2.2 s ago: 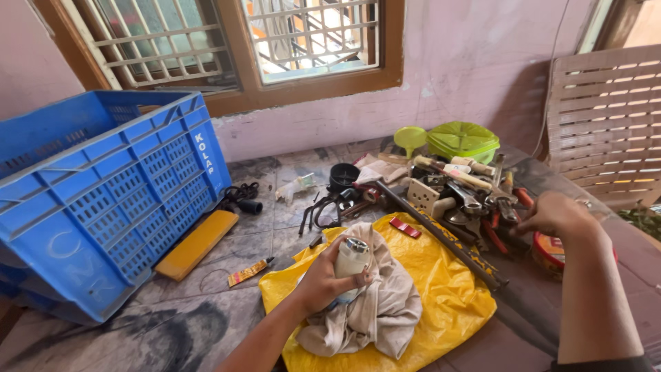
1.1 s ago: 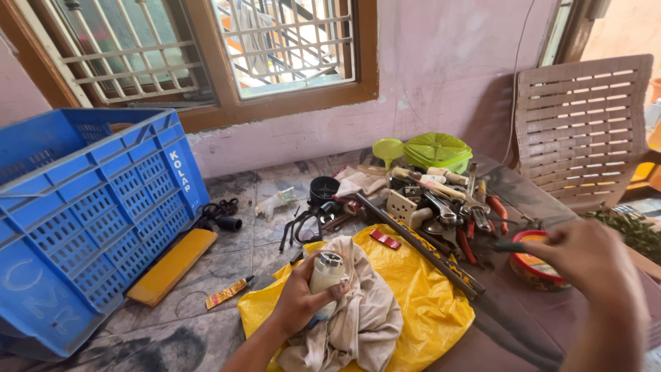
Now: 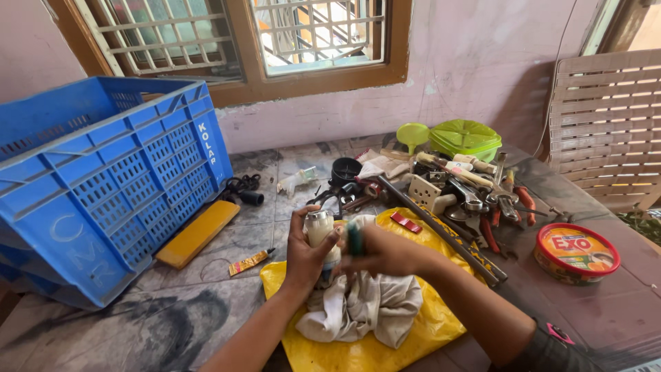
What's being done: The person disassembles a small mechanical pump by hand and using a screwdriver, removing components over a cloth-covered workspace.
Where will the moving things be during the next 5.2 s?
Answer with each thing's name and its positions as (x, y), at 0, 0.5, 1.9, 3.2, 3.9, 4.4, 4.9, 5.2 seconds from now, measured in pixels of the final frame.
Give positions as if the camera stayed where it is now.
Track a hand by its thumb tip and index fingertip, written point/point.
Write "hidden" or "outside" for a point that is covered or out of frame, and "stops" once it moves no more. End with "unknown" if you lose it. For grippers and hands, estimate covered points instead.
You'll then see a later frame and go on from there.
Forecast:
small white and metal cylindrical pump: (322, 242) (326, 250) (324, 255) (312, 242) stops
green-handled screwdriver: (353, 239) (370, 203) (363, 208) (360, 227) stops
left hand: (336, 234)/(318, 211) (337, 231)/(331, 218) (331, 224)/(332, 223) (320, 235)/(319, 221) (320, 234)/(311, 213) (325, 236)/(319, 223) (321, 242)/(320, 220) (322, 243)/(319, 224)
right hand: (342, 280)/(355, 279) (361, 204)/(367, 203) (380, 189)/(372, 184) (355, 239)/(350, 222) (356, 243)/(347, 229) (357, 239)/(366, 234) (358, 242)/(358, 226) (356, 236)/(352, 225)

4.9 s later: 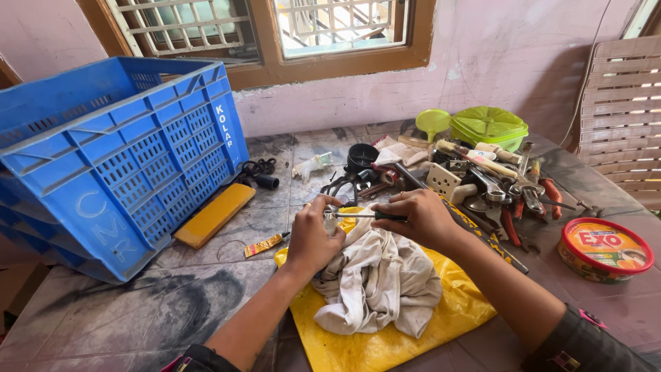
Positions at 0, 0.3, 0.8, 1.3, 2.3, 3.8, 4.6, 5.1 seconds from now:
green-handled screwdriver: (378, 216) (375, 215) (378, 220) (375, 225) (369, 220) (377, 226) (369, 224) (365, 226)
right hand: (375, 227)/(375, 211) (373, 222)/(370, 210) (370, 233)/(389, 225) (373, 222)/(385, 237) (365, 230)/(360, 220) (375, 227)/(372, 224) (375, 234)/(360, 221) (383, 247)/(355, 221)

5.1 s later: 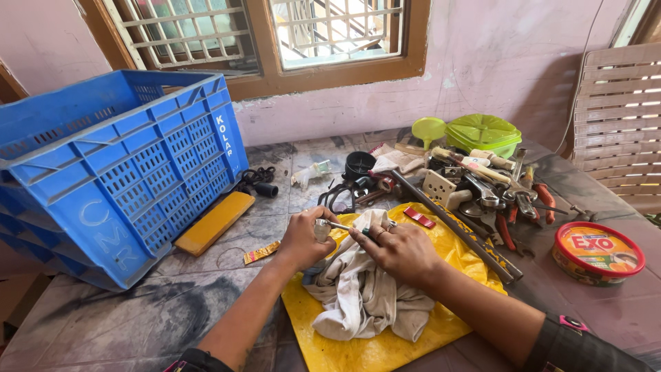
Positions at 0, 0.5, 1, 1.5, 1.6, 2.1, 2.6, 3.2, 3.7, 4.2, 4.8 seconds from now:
left hand: (332, 238)/(333, 224) (350, 241)/(342, 226) (345, 229)/(339, 224) (344, 240)/(334, 225) (340, 237)/(336, 226) (334, 237)/(333, 227) (334, 237)/(333, 225) (335, 234)/(330, 221) stops
right hand: (380, 253)/(352, 228) (364, 249)/(361, 228) (370, 244)/(361, 233) (363, 245)/(355, 236) (364, 245)/(355, 233) (368, 249)/(352, 230) (367, 243)/(367, 229) (371, 235)/(368, 214) (376, 233)/(374, 218) (374, 227)/(375, 218) (366, 234)/(373, 213)

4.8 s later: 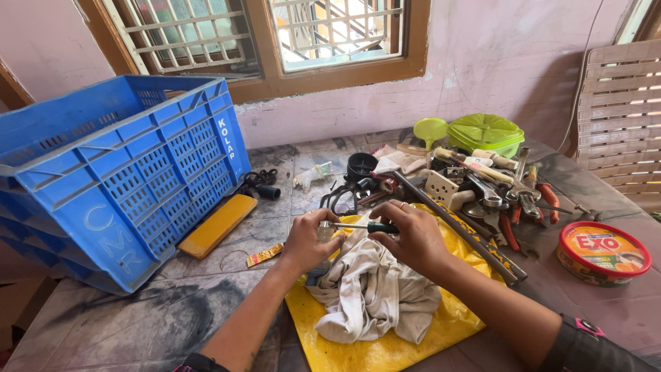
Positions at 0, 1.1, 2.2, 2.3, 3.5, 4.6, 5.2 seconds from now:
green-handled screwdriver: (373, 227) (374, 226) (378, 232) (379, 232) (372, 218) (379, 214) (379, 216)
left hand: (342, 237)/(334, 222) (345, 235)/(338, 215) (350, 237)/(344, 217) (355, 237)/(346, 224) (346, 228)/(336, 218) stops
right hand: (369, 236)/(375, 215) (375, 233)/(377, 212) (374, 237)/(386, 223) (371, 241)/(385, 223) (388, 228)/(388, 208) (388, 218)/(386, 209) (381, 220)/(391, 216)

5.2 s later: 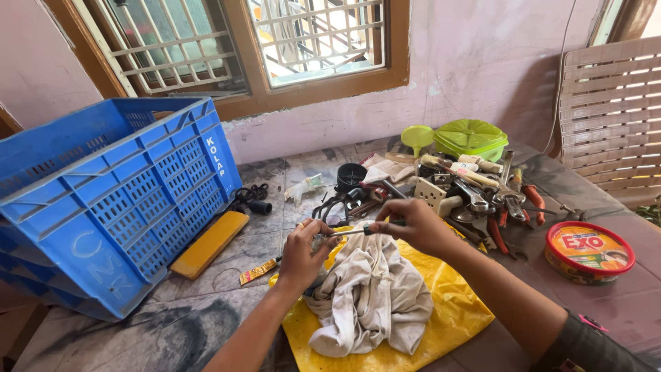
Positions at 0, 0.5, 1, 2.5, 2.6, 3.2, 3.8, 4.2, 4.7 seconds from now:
right hand: (371, 233)/(380, 229) (363, 244)/(367, 229) (371, 228)/(379, 227) (373, 223)/(378, 227) (369, 230)/(375, 233) (372, 225)/(380, 227) (381, 214)/(384, 202) (386, 206)/(383, 207) (387, 204)/(380, 210)

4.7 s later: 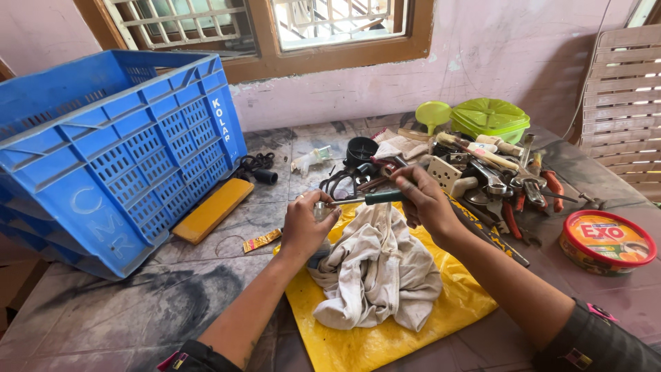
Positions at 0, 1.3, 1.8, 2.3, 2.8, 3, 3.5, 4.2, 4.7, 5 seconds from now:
green-handled screwdriver: (371, 198) (401, 163) (371, 208) (372, 204) (373, 204) (373, 204) (372, 205) (372, 197) stops
right hand: (400, 178)/(391, 184) (418, 164)/(415, 173) (395, 205)/(389, 210) (396, 202)/(390, 208) (399, 201)/(392, 208) (398, 201)/(391, 209) (396, 203)/(392, 211) (384, 204)/(383, 192) (395, 187)/(394, 173) (400, 182)/(392, 181)

